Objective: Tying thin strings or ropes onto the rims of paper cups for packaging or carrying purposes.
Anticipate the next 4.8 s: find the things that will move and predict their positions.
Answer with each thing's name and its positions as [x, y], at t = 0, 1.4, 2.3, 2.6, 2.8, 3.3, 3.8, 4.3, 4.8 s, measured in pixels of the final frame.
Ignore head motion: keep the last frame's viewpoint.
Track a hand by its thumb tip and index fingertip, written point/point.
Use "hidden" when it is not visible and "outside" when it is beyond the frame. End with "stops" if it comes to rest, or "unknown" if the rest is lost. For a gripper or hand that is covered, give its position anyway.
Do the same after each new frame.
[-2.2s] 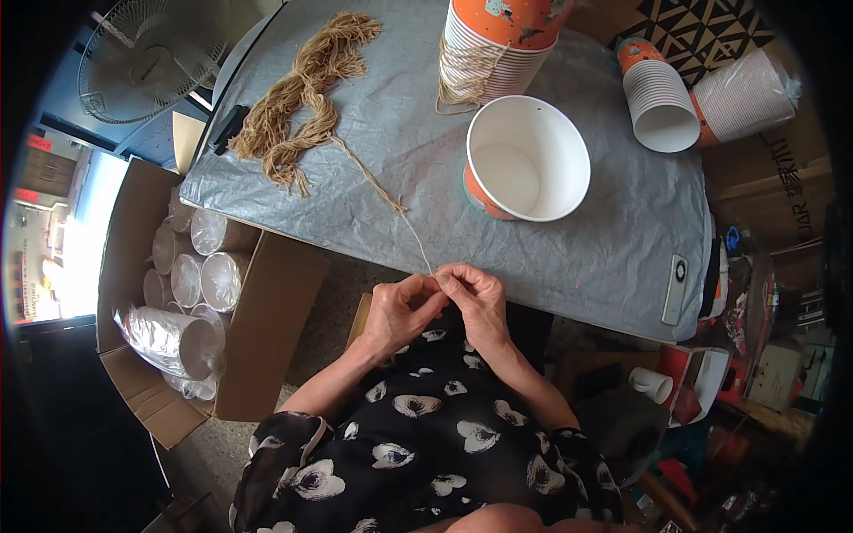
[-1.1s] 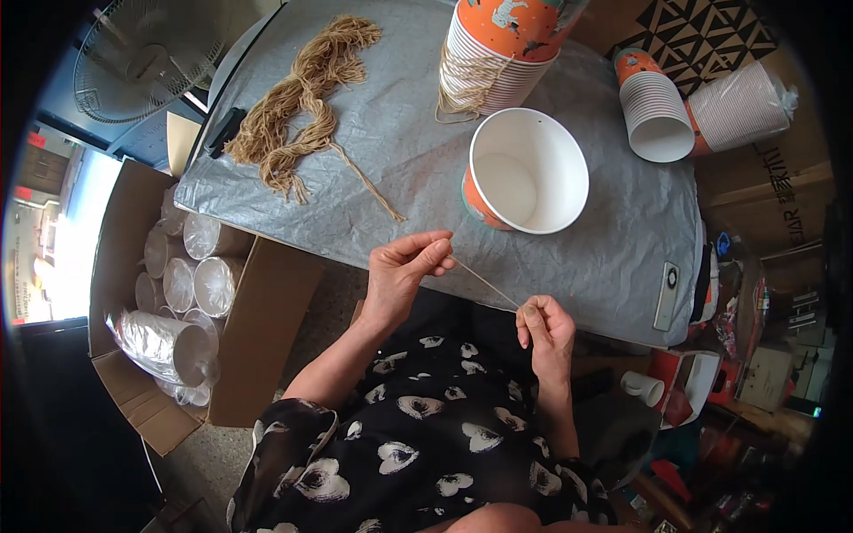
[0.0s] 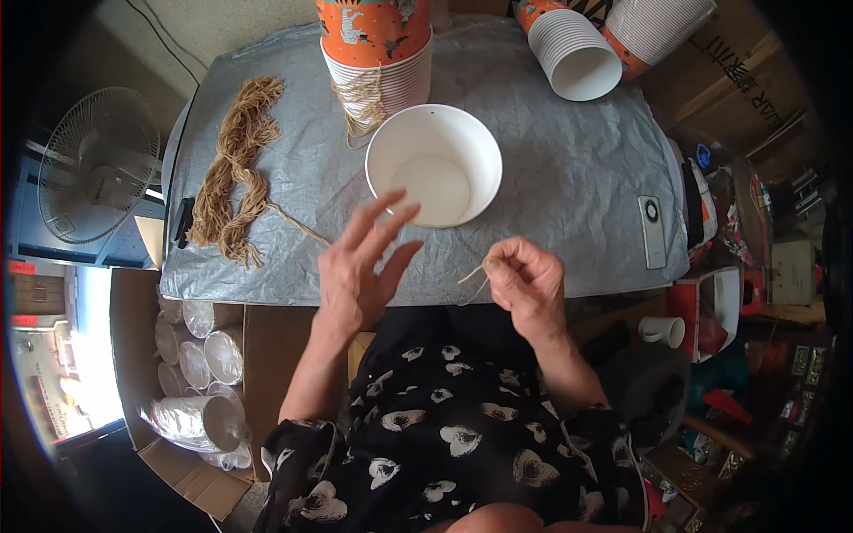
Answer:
orange paper bucket with white inside: [433, 167] [452, 207] [422, 183] [421, 183] [416, 177] [402, 164] [406, 163] [407, 160] [415, 159]
single piece of jute string: [476, 280] [458, 265] [457, 245] [455, 241] [451, 250] [467, 251] [484, 231] stops
left hand: [415, 244]/[415, 209] [424, 287]/[441, 276] [423, 260]/[443, 241] [421, 260]/[441, 240] [407, 253]/[429, 235] [446, 243]/[466, 221] [470, 230]/[466, 240] [457, 213]/[471, 225] [464, 226]/[471, 233]
right hand: [489, 261]/[487, 267] [467, 259]/[472, 261] [458, 262]/[460, 248] [449, 252]/[451, 247] [456, 266]/[457, 262] [484, 268]/[486, 268] [509, 226]/[496, 239] [501, 229]/[501, 228] [495, 226]/[499, 223]

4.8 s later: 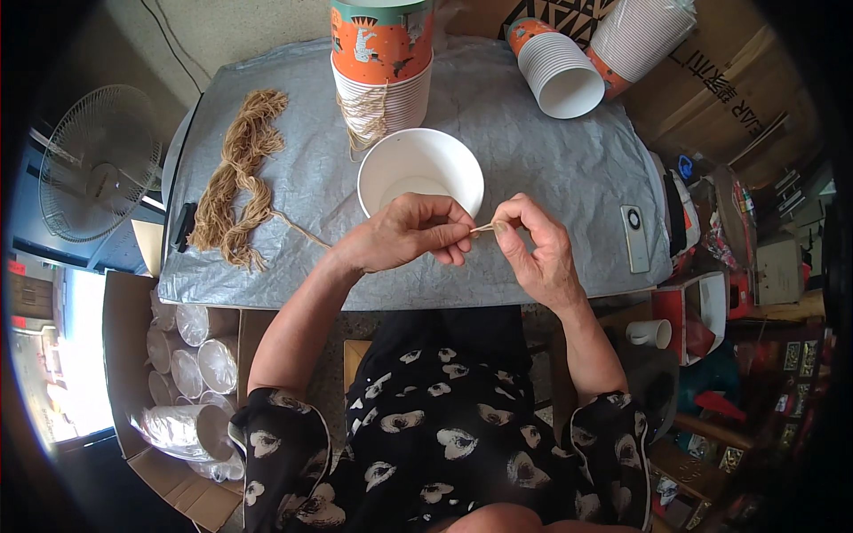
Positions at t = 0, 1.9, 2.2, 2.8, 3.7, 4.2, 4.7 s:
single piece of jute string: [482, 228] [466, 235] [466, 233] [465, 247] [456, 249] [462, 248] [454, 251]
left hand: [467, 229]/[472, 236] [453, 239]/[456, 238] [455, 239]/[458, 240] [458, 245]/[458, 240] [453, 250]/[448, 251] stops
right hand: [494, 229]/[497, 226] [468, 248]/[470, 239] [468, 249]/[470, 244] [469, 237]/[468, 241] [465, 246]/[458, 240] [475, 233]/[467, 240] [462, 252]/[458, 245]

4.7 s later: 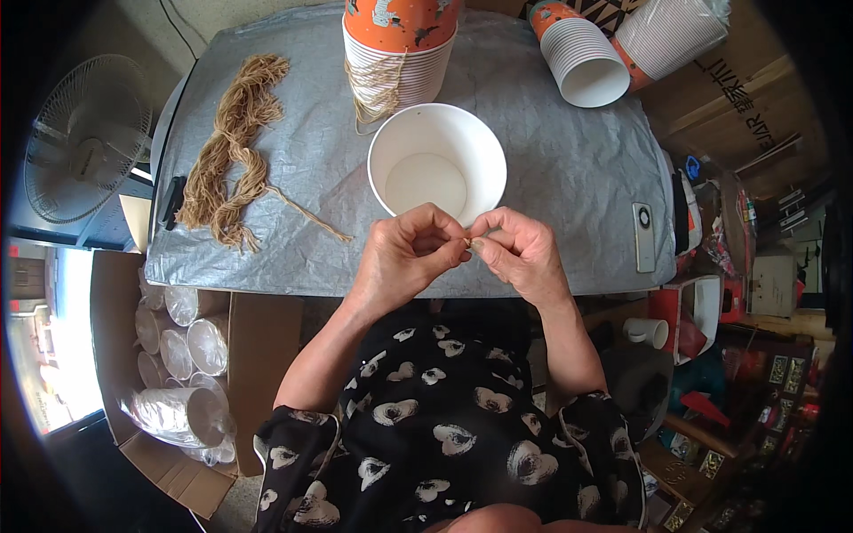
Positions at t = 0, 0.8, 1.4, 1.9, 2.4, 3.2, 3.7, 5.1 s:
single piece of jute string: [469, 243] [477, 233] [474, 234] [472, 233] [471, 229] [482, 229] [489, 231] [485, 236]
left hand: [463, 244]/[458, 242] [461, 240]/[458, 241] [458, 237]/[453, 237] [462, 238]/[455, 236] [459, 233]/[455, 231] [463, 234]/[462, 225] [470, 240]/[469, 232] [475, 242]/[475, 239]
right hand: [477, 244]/[474, 236] [486, 231]/[476, 224] [489, 221]/[474, 226] [483, 227]/[477, 232] [486, 221]/[478, 228] [503, 219]/[495, 224] [500, 239]/[506, 213] [496, 222]/[491, 233]

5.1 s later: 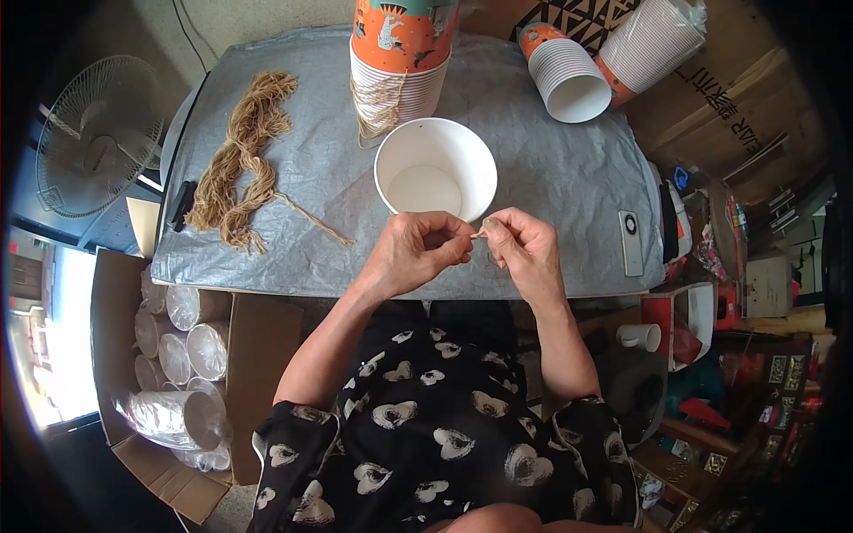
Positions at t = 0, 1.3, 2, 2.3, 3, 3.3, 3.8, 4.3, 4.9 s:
orange paper bucket with white inside: [435, 169] [431, 171] [427, 172] [427, 172] [427, 172] [427, 172] [427, 172] [440, 193] [460, 205]
single piece of jute string: [477, 236] [504, 226] [492, 272] [486, 254] [461, 258] [464, 276] [470, 268] [578, 234] [485, 238]
left hand: [469, 241]/[469, 239] [451, 235]/[453, 225] [456, 292]/[458, 291] [412, 276]/[407, 275] [455, 289]/[451, 282] [456, 285]/[448, 282] [442, 275]/[433, 266] [468, 265]/[471, 238] [427, 270]/[432, 252]
right hand: [487, 223]/[483, 234] [557, 226]/[550, 233] [536, 255]/[527, 241] [549, 240]/[537, 233] [474, 271]/[449, 262] [471, 283]/[467, 277] [490, 265]/[486, 264] [635, 232]/[630, 221] [501, 234]/[499, 234]

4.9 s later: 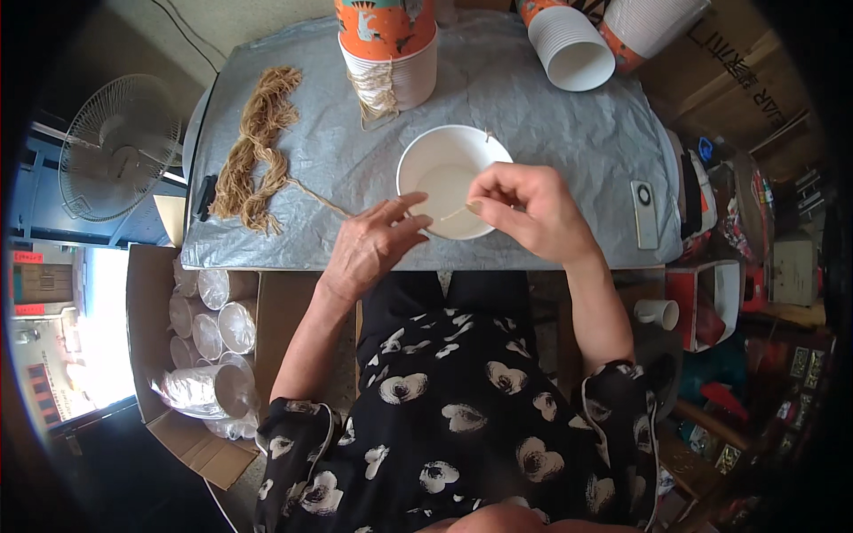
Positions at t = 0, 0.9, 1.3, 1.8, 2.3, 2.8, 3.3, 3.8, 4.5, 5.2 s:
orange paper bucket with white inside: [450, 179] [441, 203] [443, 201] [444, 199] [443, 199] [440, 201] [441, 201] [442, 202] [441, 202] [446, 189]
single piece of jute string: [460, 211] [499, 211] [500, 211] [503, 209] [501, 210] [500, 209] [500, 209] [502, 210] [501, 211] [501, 204]
left hand: [421, 241]/[424, 225] [405, 270]/[413, 257] [405, 267]/[414, 257] [409, 266]/[416, 254] [407, 268]/[414, 257] [407, 271]/[415, 258] [407, 271]/[414, 259] [407, 271]/[414, 259] [407, 271]/[413, 259] [415, 263]/[428, 252]
right hand: [474, 206]/[475, 206] [437, 248]/[444, 250] [434, 250]/[441, 249] [438, 242]/[445, 244] [442, 247]/[452, 251] [445, 247]/[457, 252] [446, 248]/[458, 253] [449, 249]/[457, 254] [448, 252]/[455, 254] [439, 241]/[438, 241]

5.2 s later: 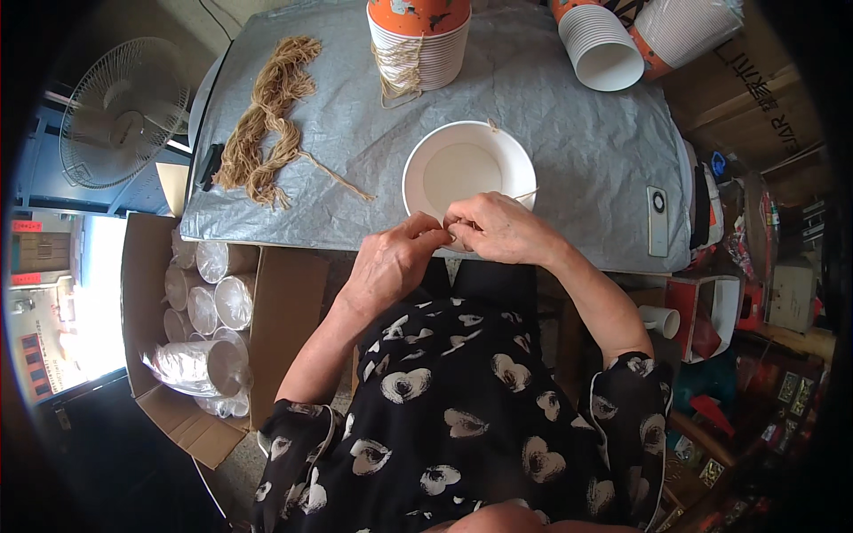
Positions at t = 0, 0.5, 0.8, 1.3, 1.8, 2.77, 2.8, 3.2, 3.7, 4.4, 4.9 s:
orange paper bucket with white inside: [468, 175] [449, 158] [449, 158] [454, 156] [455, 149] [427, 157] [428, 157] [428, 138] [442, 162] [458, 172] [461, 177]
single piece of jute string: [524, 196] [490, 146] [487, 141] [504, 155] [508, 166] [461, 202] [461, 199] [444, 159] [462, 172] [457, 168] [445, 161]
left hand: [430, 249]/[444, 238] [452, 222]/[460, 210] [454, 222]/[462, 210] [463, 228]/[466, 216] [463, 207]/[459, 209] [440, 181]/[445, 159] [442, 186]/[448, 162] [441, 181]/[446, 147] [439, 172]/[453, 143] [444, 181]/[448, 187] [433, 168]/[441, 171]
right hand: [457, 228]/[454, 228] [490, 229]/[487, 226] [465, 222]/[455, 221] [483, 215]/[485, 208] [478, 208]/[484, 202] [468, 193]/[468, 191] [470, 192]/[470, 189] [479, 181]/[480, 179] [474, 173]/[479, 168] [466, 158]/[468, 161] [456, 145]/[459, 152]

